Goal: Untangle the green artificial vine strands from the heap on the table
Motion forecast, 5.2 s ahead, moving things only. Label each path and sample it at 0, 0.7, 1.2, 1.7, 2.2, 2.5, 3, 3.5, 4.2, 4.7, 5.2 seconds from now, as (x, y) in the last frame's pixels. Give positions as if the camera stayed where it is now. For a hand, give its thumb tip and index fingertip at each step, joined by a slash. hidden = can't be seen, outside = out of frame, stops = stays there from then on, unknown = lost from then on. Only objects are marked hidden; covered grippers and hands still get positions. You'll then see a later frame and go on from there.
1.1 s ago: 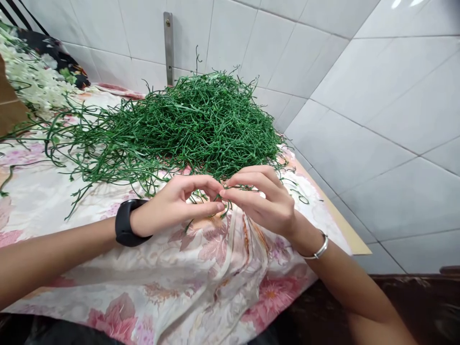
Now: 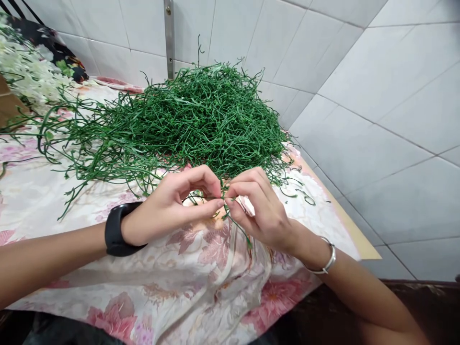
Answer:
green artificial vine strand: (219, 201) (223, 203) (223, 203) (221, 197) (223, 213) (219, 213) (214, 213) (217, 200) (228, 197) (224, 202) (219, 201)
left hand: (222, 202)/(220, 198) (227, 211)/(226, 209) (215, 215)/(225, 211) (216, 214)/(227, 211) (223, 201)/(246, 185) (221, 223)/(246, 199) (220, 228)/(231, 202) (219, 204)/(212, 204) (221, 204)/(234, 199) (226, 205)/(235, 197) (227, 208)/(226, 204)
right hand: (228, 201)/(229, 200) (232, 207)/(231, 205) (232, 205)/(229, 208) (229, 195)/(230, 207) (235, 218)/(232, 218) (232, 229)/(226, 228) (226, 222)/(221, 221) (226, 203)/(224, 202) (238, 190)/(235, 192) (236, 198)/(231, 198) (233, 204)/(229, 204)

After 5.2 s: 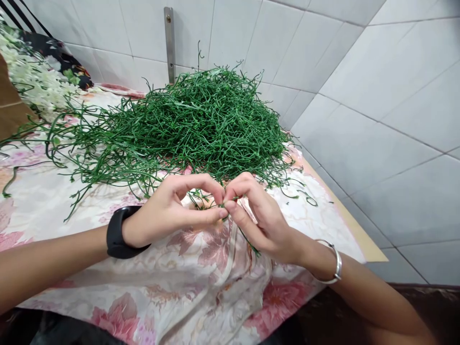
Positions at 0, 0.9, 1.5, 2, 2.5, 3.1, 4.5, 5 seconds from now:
green artificial vine strand: (217, 202) (220, 199) (209, 189) (203, 36) hidden hidden hidden hidden
left hand: (225, 209)/(224, 205) (215, 204)/(219, 206) (208, 180)/(207, 176) (208, 28)/(204, 33) (166, 174)/(173, 159) (135, 67)/(139, 76) unknown
right hand: (231, 205)/(226, 205) (233, 194)/(228, 195) (308, 180)/(306, 186) (308, 182)/(313, 191) (294, 176)/(299, 182) (304, 147)/(304, 160) (92, 113)/(130, 39) (111, 64)/(123, 86)

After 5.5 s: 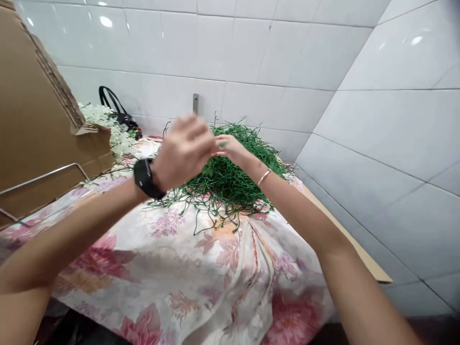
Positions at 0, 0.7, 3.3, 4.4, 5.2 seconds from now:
green artificial vine strand: (193, 163) (217, 194) (250, 87) (250, 105) (205, 130)
left hand: (213, 157)/(213, 155) (219, 199)/(220, 181) (219, 137)/(211, 133) (208, 156)/(210, 122) (214, 125)/(214, 130)
right hand: (212, 144)/(210, 140) (236, 190)/(230, 192) (258, 67)/(259, 70) (250, 100)/(260, 110) (202, 138)/(183, 149)

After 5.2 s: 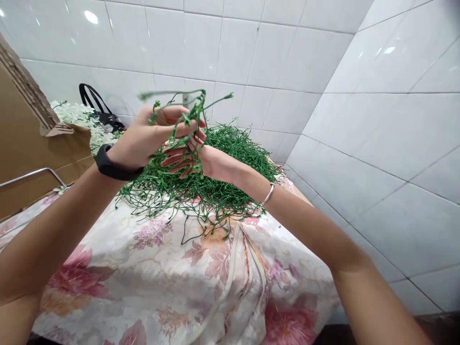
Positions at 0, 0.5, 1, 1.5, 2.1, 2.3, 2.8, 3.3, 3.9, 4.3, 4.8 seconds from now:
green artificial vine strand: (188, 129) (188, 151) (198, 183) (204, 194) (207, 209) (207, 211) (206, 213) (201, 215) (198, 204) (179, 183) (181, 190)
left hand: (197, 124)/(199, 129) (192, 151)/(199, 143) (210, 196)/(210, 177) (213, 197)/(215, 193) (217, 211)/(216, 210) (216, 213)/(214, 212) (218, 213)/(211, 217) (213, 212)/(206, 219) (208, 199)/(211, 191) (187, 177)/(192, 171) (193, 182)/(199, 175)
right hand: (186, 138)/(166, 150) (218, 129)/(196, 138) (217, 180)/(212, 172) (222, 199)/(221, 183) (220, 207)/(214, 191) (222, 205)/(219, 188) (230, 195)/(228, 182) (259, 176)/(264, 163) (231, 197)/(226, 192) (208, 248)/(192, 236) (206, 209)/(192, 205)

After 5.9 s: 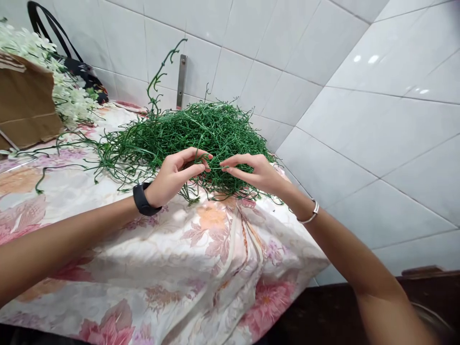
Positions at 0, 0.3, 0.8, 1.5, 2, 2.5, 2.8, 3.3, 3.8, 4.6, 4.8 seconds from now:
green artificial vine strand: (194, 171) (197, 177) (206, 183) (209, 188) (209, 190) (205, 189) (206, 191) (209, 191) (208, 195) (201, 197) (198, 197)
left hand: (207, 166)/(213, 157) (212, 175)/(217, 160) (215, 185)/(215, 178) (219, 189)/(217, 188) (218, 188)/(220, 182) (217, 189)/(214, 189) (218, 190)/(213, 194) (217, 189)/(213, 193) (216, 188)/(208, 198) stops
right hand: (230, 169)/(222, 166) (236, 158)/(227, 164) (224, 190)/(226, 192) (228, 186)/(224, 182) (225, 187)/(221, 179) (220, 194)/(217, 180) (218, 199)/(214, 180) (225, 193)/(218, 178) (233, 179)/(231, 170) (239, 172)/(237, 170) (244, 168)/(241, 166)

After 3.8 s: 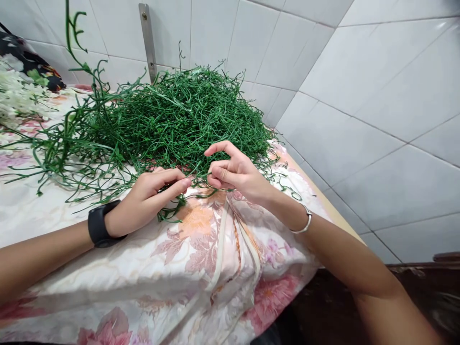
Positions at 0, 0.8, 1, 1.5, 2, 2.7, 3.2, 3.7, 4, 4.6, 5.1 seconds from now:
green artificial vine strand: (180, 194) (171, 198) (168, 198) (172, 188) (172, 183) (180, 185) (180, 187) (182, 192) (180, 195) (178, 206) (167, 208)
left hand: (190, 183)/(184, 196) (189, 182)/(181, 196) (186, 182)/(179, 196) (185, 172)/(186, 168) (189, 182)/(184, 155) (194, 188)/(192, 173) (188, 186)/(189, 178) (197, 190)/(200, 182) (199, 192)/(197, 190) (204, 202)/(201, 198) (194, 193)/(186, 194)
right hand: (212, 167)/(210, 156) (219, 158)/(214, 155) (227, 150)/(220, 149) (236, 146)/(223, 127) (216, 166)/(199, 153) (202, 186)/(204, 187) (201, 186)/(199, 181) (208, 180)/(199, 169) (203, 182)/(195, 161) (210, 161)/(215, 166) (314, 82)/(300, 115)

